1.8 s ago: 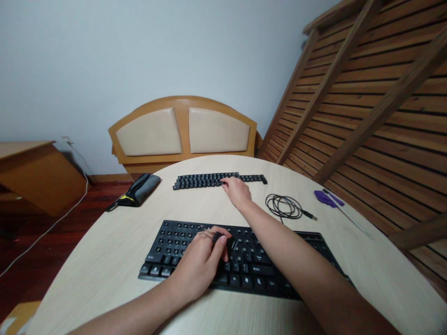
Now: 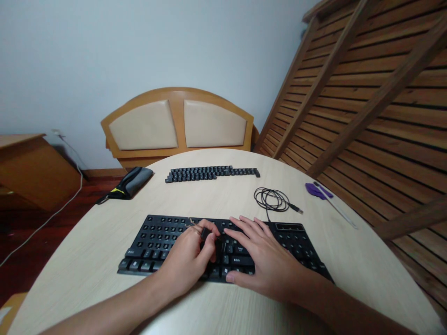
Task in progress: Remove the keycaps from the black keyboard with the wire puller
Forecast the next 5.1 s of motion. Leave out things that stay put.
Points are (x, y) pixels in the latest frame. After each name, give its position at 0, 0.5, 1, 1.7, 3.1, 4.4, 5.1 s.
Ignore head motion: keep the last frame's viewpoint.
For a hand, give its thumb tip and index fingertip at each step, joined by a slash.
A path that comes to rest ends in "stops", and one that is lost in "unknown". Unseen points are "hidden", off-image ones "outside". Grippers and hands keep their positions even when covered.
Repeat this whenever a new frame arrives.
wire keycap puller: (205, 234) (206, 234) (207, 237) (210, 237) (203, 225) (206, 228) (208, 230)
black keycap: hidden hidden hidden hidden (227, 240) (249, 221) (228, 179)
left hand: (214, 233)/(219, 237) (215, 232)/(218, 236) (216, 234)/(220, 242) (218, 236)/(220, 248) (212, 223)/(217, 239) (214, 227)/(219, 241) (216, 228)/(220, 237)
right hand: (229, 279)/(224, 232) (230, 275)/(223, 240) (233, 263)/(224, 245) (233, 256)/(226, 245) (237, 242)/(231, 237) (252, 224)/(246, 218) (232, 181)/(228, 178)

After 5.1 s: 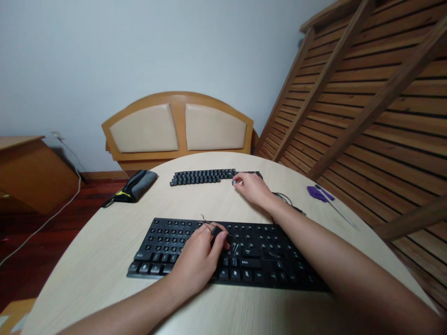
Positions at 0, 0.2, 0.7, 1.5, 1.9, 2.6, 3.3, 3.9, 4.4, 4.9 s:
black keyboard: (230, 253) (230, 253) (230, 253) (230, 253) (229, 253) (221, 253) stops
wire keycap puller: (217, 233) (216, 232) (217, 233) (217, 234) (217, 234) (210, 233) (212, 234) (211, 234) (216, 234) (219, 242)
black keycap: (234, 182) (228, 177) (224, 180) stops
left hand: (224, 231)/(228, 239) (224, 230)/(228, 239) (225, 231)/(228, 240) (225, 232)/(228, 242) (225, 233)/(229, 241) (220, 231)/(223, 231) (219, 234)/(220, 232) (221, 233)/(220, 231) (222, 236)/(219, 230) (229, 244)/(227, 241)
right hand: (236, 184)/(233, 181) (230, 178)/(228, 176) (226, 181)/(223, 179) (228, 185)/(223, 173) (242, 250)/(234, 233) (245, 245)/(233, 240) (246, 242)/(234, 245) (267, 271)/(243, 252) (247, 244)/(237, 246) (241, 255)/(236, 247)

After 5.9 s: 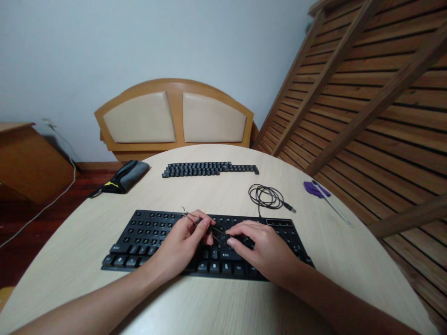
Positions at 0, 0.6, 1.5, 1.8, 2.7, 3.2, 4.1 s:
black keyboard: (210, 245) (210, 245) (210, 245) (210, 245) (210, 245) (210, 245) (193, 247)
wire keycap puller: (200, 223) (201, 224) (203, 224) (202, 224) (202, 224) (202, 224) (191, 219)
wide black keycap: (230, 239) (237, 218) (225, 169) (224, 171) stops
left hand: (210, 218)/(214, 226) (212, 219)/(216, 225) (212, 219)/(216, 225) (213, 219)/(216, 225) (213, 219)/(216, 226) (212, 220)/(216, 227) (203, 214)/(203, 223)
right hand: (230, 240)/(227, 238) (238, 216)/(234, 220) (227, 171)/(226, 170) (225, 172)/(225, 172) (225, 172)/(223, 171) (230, 185)/(230, 178) (238, 231)/(230, 221)

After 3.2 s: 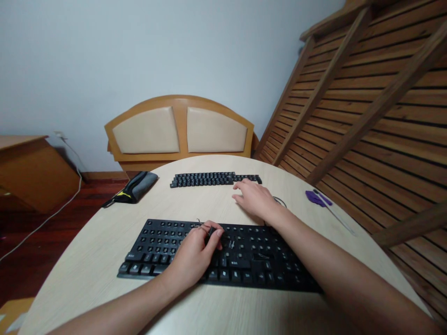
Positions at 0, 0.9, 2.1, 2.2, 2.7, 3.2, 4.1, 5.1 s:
black keyboard: (222, 254) (205, 254) (197, 257) (198, 257) (180, 258) (168, 262) (167, 262) (162, 263)
wire keycap puller: (211, 233) (201, 228) (211, 243) (212, 243) (217, 244) (220, 250) (217, 240) (214, 237)
black keycap: hidden hidden hidden hidden hidden hidden (236, 259) (255, 206)
left hand: (221, 228)/(224, 235) (212, 223)/(212, 232) (222, 239)/(224, 253) (223, 239)/(223, 253) (225, 244)/(230, 246) (230, 253)/(231, 255) (224, 237)/(229, 246) (223, 234)/(227, 240)
right hand: (235, 195)/(235, 188) (245, 240)/(237, 230) (256, 224)/(244, 225) (258, 224)/(245, 224) (245, 251)/(235, 230) (249, 267)/(235, 252) (238, 267)/(234, 261) (256, 206)/(255, 205)

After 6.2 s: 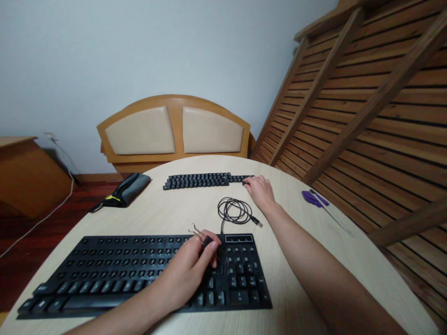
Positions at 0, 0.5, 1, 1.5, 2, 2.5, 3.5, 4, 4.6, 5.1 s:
black keyboard: (151, 273) (151, 273) (151, 273) (148, 273) (141, 274) stops
wire keycap puller: (207, 242) (207, 241) (208, 242) (208, 244) (209, 251) (210, 249) (210, 252) (210, 249) stops
left hand: (216, 240)/(221, 246) (216, 240)/(221, 246) (216, 240)/(221, 246) (216, 244)/(220, 247) (219, 252)/(219, 263) (220, 251)/(219, 265) (219, 248)/(222, 264) (223, 247)/(217, 275) stops
right hand: (246, 185)/(244, 183) (245, 185)/(244, 180) (240, 209)/(240, 201) (246, 320)/(232, 235) (245, 315)/(228, 243) (235, 279)/(227, 263) (236, 273)/(227, 265) stops

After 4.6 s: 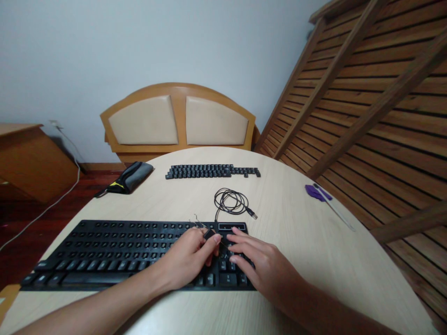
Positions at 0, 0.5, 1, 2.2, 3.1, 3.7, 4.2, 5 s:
black keycap: hidden hidden (230, 246) (260, 205) (252, 174) stops
left hand: (222, 233)/(215, 262) (222, 235)/(216, 259) (216, 225)/(213, 251) (218, 228)/(220, 246) (220, 229)/(220, 247) (220, 229)/(220, 247) (220, 229)/(220, 248) (217, 237)/(218, 249)
right hand: (235, 256)/(226, 253) (235, 257)/(228, 252) (236, 248)/(229, 243) (263, 209)/(259, 206) (254, 178)/(251, 176) (252, 177)/(249, 174) (249, 180)/(246, 179) (232, 300)/(224, 230)

